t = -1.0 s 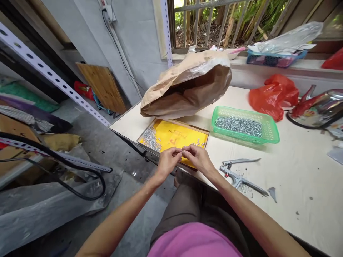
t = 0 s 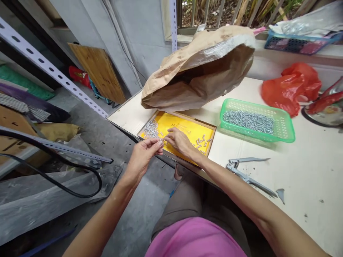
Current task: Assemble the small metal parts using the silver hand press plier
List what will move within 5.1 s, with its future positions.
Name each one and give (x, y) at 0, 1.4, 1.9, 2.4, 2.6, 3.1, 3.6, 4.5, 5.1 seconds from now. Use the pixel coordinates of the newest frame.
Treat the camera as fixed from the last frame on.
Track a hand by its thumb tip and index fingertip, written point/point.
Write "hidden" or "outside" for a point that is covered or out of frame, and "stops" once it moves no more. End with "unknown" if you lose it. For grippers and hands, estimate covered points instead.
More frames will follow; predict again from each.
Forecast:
small metal part: (162, 141) (239, 176) (240, 179) (239, 180) (238, 180) hidden hidden hidden hidden
left hand: (166, 142)/(163, 141) (247, 181)/(234, 178) (247, 187)/(234, 183) (246, 187)/(233, 183) (246, 187)/(232, 184) (251, 183)/(257, 164) (257, 182)/(252, 177) (270, 218)/(268, 202) (161, 136)/(163, 136)
right hand: (166, 136)/(166, 141) (278, 194)/(266, 183) (257, 189)/(253, 158) (259, 188)/(256, 163) (259, 188)/(258, 166) (260, 188)/(258, 167) (262, 183)/(260, 183) (233, 171)/(233, 175) (257, 134)/(253, 131)

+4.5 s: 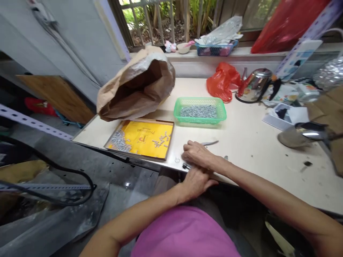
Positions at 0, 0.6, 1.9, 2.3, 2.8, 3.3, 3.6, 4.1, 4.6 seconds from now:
small metal part: hidden hidden (132, 147) (126, 150) (125, 146) (129, 145) (117, 143) (106, 154) (138, 154)
left hand: (218, 184)/(217, 173) (125, 145)/(129, 145) (134, 147)/(134, 149) (127, 151)/(129, 152) (128, 148)/(128, 150) (129, 145)/(130, 148) (119, 139)/(119, 141) (107, 151)/(109, 153) (139, 156)/(142, 155)
right hand: (187, 157)/(189, 160) (187, 123)/(187, 121) (131, 144)/(134, 148) (128, 147)/(130, 151) (124, 144)/(129, 148) (130, 143)/(131, 145) (129, 140)/(130, 142) (136, 155)/(137, 159) (151, 138)/(148, 135)

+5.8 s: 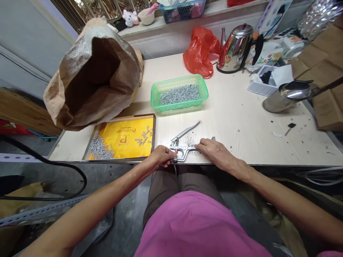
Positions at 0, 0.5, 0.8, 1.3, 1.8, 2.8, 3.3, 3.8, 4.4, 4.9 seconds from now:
silver hand press plier: (186, 146) (185, 147) (185, 145) (185, 147) (192, 146) (184, 147) (182, 149) (180, 154) (179, 154) (185, 147)
left hand: (179, 155)/(173, 160) (182, 156)/(173, 161) (181, 157)/(174, 161) (182, 156)/(174, 161) (191, 153)/(192, 140) (194, 159)/(197, 150) (211, 169)/(206, 153) (199, 170)/(197, 160) (111, 151)/(109, 153) (122, 144)/(122, 145)
right hand: (201, 150)/(198, 151) (196, 155)/(186, 130) (196, 155)/(187, 130) (196, 152)/(189, 135) (197, 150)/(189, 134) (198, 144)/(196, 138) (179, 147)/(179, 149) (156, 140)/(157, 141) (184, 149)/(182, 144) (195, 149)/(192, 150)

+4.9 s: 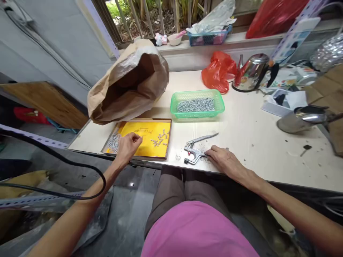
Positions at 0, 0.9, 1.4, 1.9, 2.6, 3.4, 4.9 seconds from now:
silver hand press plier: (199, 151) (205, 147) (206, 148) (204, 148) (204, 148) (209, 147) (200, 155)
small metal part: (142, 138) (198, 154) (198, 155) (198, 156) (198, 159) hidden hidden
left hand: (142, 140)/(141, 141) (200, 155)/(196, 159) (200, 157)/(196, 161) (201, 157)/(196, 161) (199, 158)/(196, 163) (212, 152)/(209, 143) (230, 186)/(227, 176)
right hand: (210, 155)/(206, 155) (219, 151)/(215, 152) (215, 153)/(211, 141) (214, 153)/(209, 134) (214, 152)/(212, 140) (216, 150)/(214, 144) (182, 155)/(184, 158)

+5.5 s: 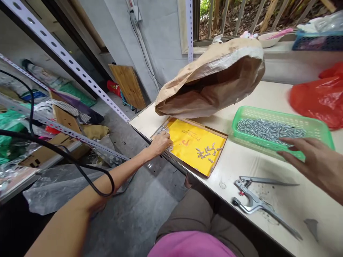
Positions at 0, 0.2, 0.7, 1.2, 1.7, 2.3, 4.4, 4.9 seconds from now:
silver hand press plier: (257, 200) (257, 200) (259, 194) (259, 193) (259, 192) (268, 194) (256, 193) (258, 197)
small metal part: hidden hidden (235, 182) (245, 191) (245, 194) hidden hidden hidden
left hand: (173, 144)/(172, 148) (174, 144)/(172, 148) (235, 181)/(228, 181) (251, 196)/(239, 195) (250, 200)/(239, 197) (267, 205)/(270, 191) unknown
right hand: (282, 157)/(279, 142) (284, 191)/(275, 178) (286, 216)/(276, 211) (287, 216)/(277, 212) (280, 219)/(285, 183) (280, 212)/(286, 197) (224, 187)/(215, 187) unknown

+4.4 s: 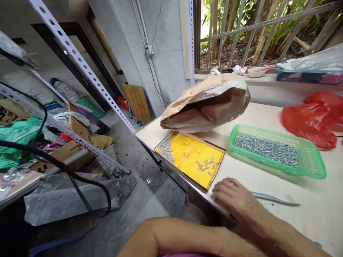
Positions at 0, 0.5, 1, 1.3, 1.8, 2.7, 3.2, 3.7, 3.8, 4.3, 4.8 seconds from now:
silver hand press plier: (255, 207) (258, 212) (258, 212) (261, 207) (262, 210) (260, 209) (260, 208) (275, 215) (275, 214) (275, 216) (257, 206)
small metal part: hidden hidden hidden (237, 189) (245, 205) (246, 209) (242, 209) hidden hidden hidden hidden

